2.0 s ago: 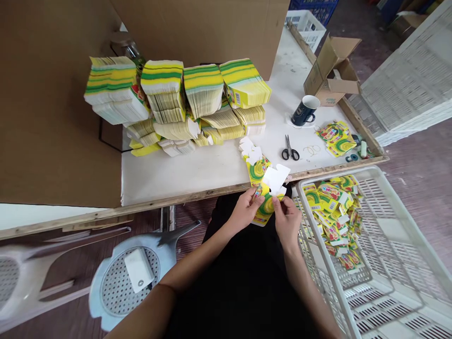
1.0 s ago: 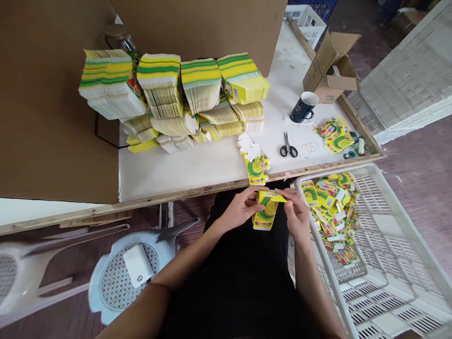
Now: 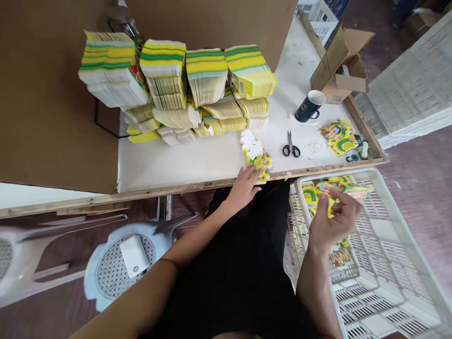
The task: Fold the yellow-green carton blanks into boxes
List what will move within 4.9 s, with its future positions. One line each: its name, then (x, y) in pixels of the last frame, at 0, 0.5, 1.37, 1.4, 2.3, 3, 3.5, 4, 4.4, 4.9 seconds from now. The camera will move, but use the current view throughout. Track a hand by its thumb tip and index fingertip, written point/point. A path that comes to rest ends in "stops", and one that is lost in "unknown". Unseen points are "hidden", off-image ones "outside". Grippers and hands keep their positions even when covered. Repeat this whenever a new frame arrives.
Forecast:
yellow-green carton: (258, 163) (270, 176) (259, 184) (260, 184) (267, 202) (266, 206) (330, 185) hidden hidden hidden
small bundle of yellow-green carton blanks: (251, 150) (251, 150) (251, 150) (251, 150) (251, 150) (251, 150) (251, 150) (254, 149) (253, 144) (243, 156)
left hand: (261, 186)/(265, 173) (253, 188)/(259, 174) (258, 184)/(258, 182) (259, 185)/(257, 179) (267, 203)/(268, 181) (269, 203)/(269, 185) (274, 196)/(270, 176) (256, 192)/(258, 183) (251, 171)/(242, 160) (246, 162)/(238, 152)
right hand: (320, 194)/(323, 192) (275, 190)/(280, 186) (263, 195)/(265, 200) (263, 195)/(265, 200) (283, 192)/(278, 184) (270, 197)/(274, 186) (316, 183)/(322, 181) (253, 163)/(266, 153) (262, 151)/(265, 151) (268, 174)/(271, 171)

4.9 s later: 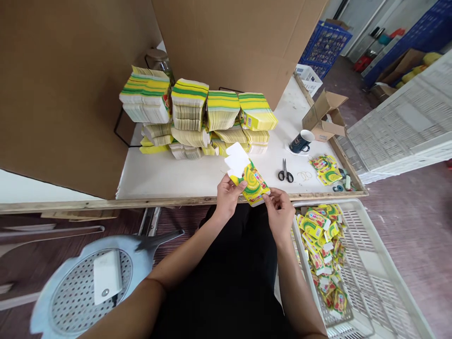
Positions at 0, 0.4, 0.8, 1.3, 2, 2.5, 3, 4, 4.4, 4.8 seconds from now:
small bundle of yellow-green carton blanks: (248, 176) (243, 178) (261, 217) (247, 203) (255, 178) (252, 175) stops
thin rubber band: (265, 195) (270, 200) (291, 186) (308, 174) (303, 175) hidden hidden hidden hidden hidden
yellow-green carton: hidden hidden hidden hidden hidden (254, 173) (265, 202) (269, 208) (273, 203) (267, 206)
left hand: (249, 182)/(241, 172) (242, 179)/(237, 171) (261, 215)/(265, 203) (251, 201)/(251, 191) (250, 182)/(249, 177) (247, 177)/(247, 175) (260, 199)/(257, 202) (263, 210)/(266, 204) (262, 206)/(272, 214) (262, 209)/(267, 213)
right hand: (266, 194)/(268, 192) (272, 198)/(271, 200) (281, 190)/(285, 196) (311, 167)/(314, 170) (258, 180)/(260, 181) (260, 178)/(263, 174) (261, 196)/(261, 190) (275, 204)/(279, 198) (276, 203)/(271, 200) (272, 207)/(261, 208)

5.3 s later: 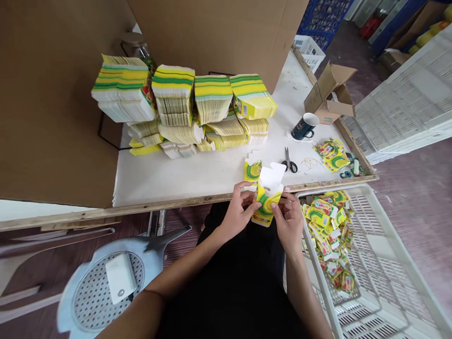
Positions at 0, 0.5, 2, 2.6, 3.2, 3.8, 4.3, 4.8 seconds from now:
yellow-green carton: (268, 196) (271, 223) hidden hidden hidden hidden hidden hidden
yellow-green carton: hidden hidden (253, 172) (260, 168) (258, 167) (258, 168) (260, 190) (256, 192)
left hand: (264, 203)/(255, 185) (269, 225)/(267, 205) (251, 179)/(246, 166) (248, 176)/(249, 175) (251, 179)/(251, 172) (252, 178)/(252, 171) (256, 199)/(266, 187) (257, 193)/(260, 193)
right hand: (273, 203)/(277, 193) (282, 209)/(278, 216) (340, 213)/(347, 210) (277, 194)/(274, 193) (263, 176)/(266, 169) (265, 174)/(264, 169) (271, 194)/(270, 193) (264, 201)/(264, 200)

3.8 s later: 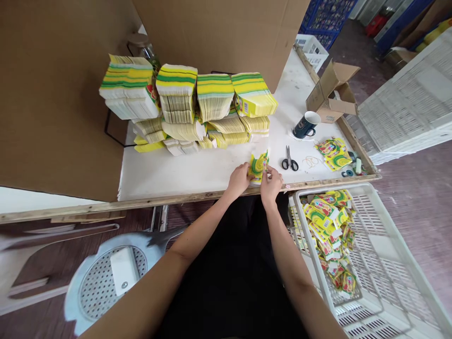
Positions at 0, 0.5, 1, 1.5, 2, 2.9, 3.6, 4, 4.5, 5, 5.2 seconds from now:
yellow-green carton: (259, 166) (260, 187) (257, 189) (267, 194) (266, 214) (264, 213) (264, 214) (322, 207) hidden hidden hidden
yellow-green carton: hidden hidden hidden hidden hidden hidden hidden hidden (262, 163) (268, 173) (261, 187)
left hand: (253, 176)/(253, 169) (256, 194)/(266, 184) (257, 189)/(261, 189) (265, 203)/(262, 179) (267, 220)/(266, 201) (266, 214)/(273, 196) (267, 212)/(266, 192) (273, 199)/(275, 182) (261, 189)/(264, 178) (253, 178)/(254, 172) (258, 188)/(268, 184)
right hand: (266, 171)/(265, 167) (271, 191)/(270, 190) (264, 198)/(264, 197) (270, 202)/(278, 186) (275, 208)/(270, 206) (270, 208)/(272, 198) (274, 206)/(274, 196) (319, 208)/(324, 204) (266, 175)/(268, 173) (275, 180)/(276, 180) (270, 195)/(270, 193)

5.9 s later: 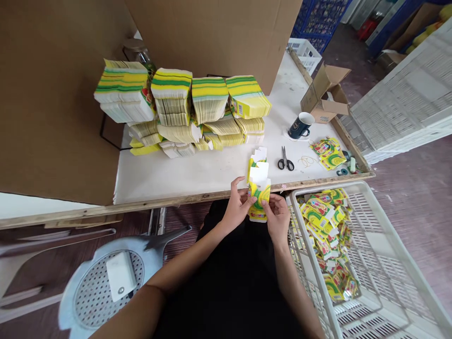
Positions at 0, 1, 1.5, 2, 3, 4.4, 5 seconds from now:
yellow-green carton: (259, 193) (261, 215) (259, 213) (259, 213) (342, 214) stops
yellow-green carton: hidden hidden hidden hidden (258, 163) (257, 193) (262, 196)
left hand: (259, 196)/(247, 178) (265, 212)/(268, 197) (264, 209)/(266, 194) (265, 208)/(264, 193) (260, 193)/(259, 181) (255, 191)/(255, 192) (261, 205)/(255, 182)
right hand: (264, 200)/(267, 196) (272, 207)/(270, 198) (267, 207)/(271, 199) (267, 204)/(268, 195) (261, 176)/(265, 170) (259, 201)/(260, 204) (269, 203)/(274, 187)

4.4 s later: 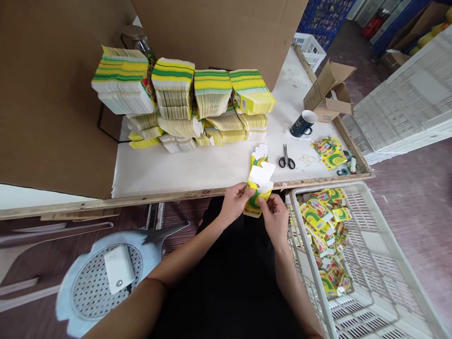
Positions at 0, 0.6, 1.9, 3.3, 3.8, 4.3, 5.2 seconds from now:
yellow-green carton: (258, 190) (264, 193) (266, 210) hidden hidden hidden hidden
yellow-green carton: hidden hidden hidden (258, 163) (258, 163) (258, 163) (254, 184)
left hand: (257, 188)/(256, 190) (262, 202)/(257, 179) (269, 209)/(273, 190) unknown
right hand: (260, 198)/(261, 201) (271, 200)/(275, 184) (269, 203)/(274, 192) unknown

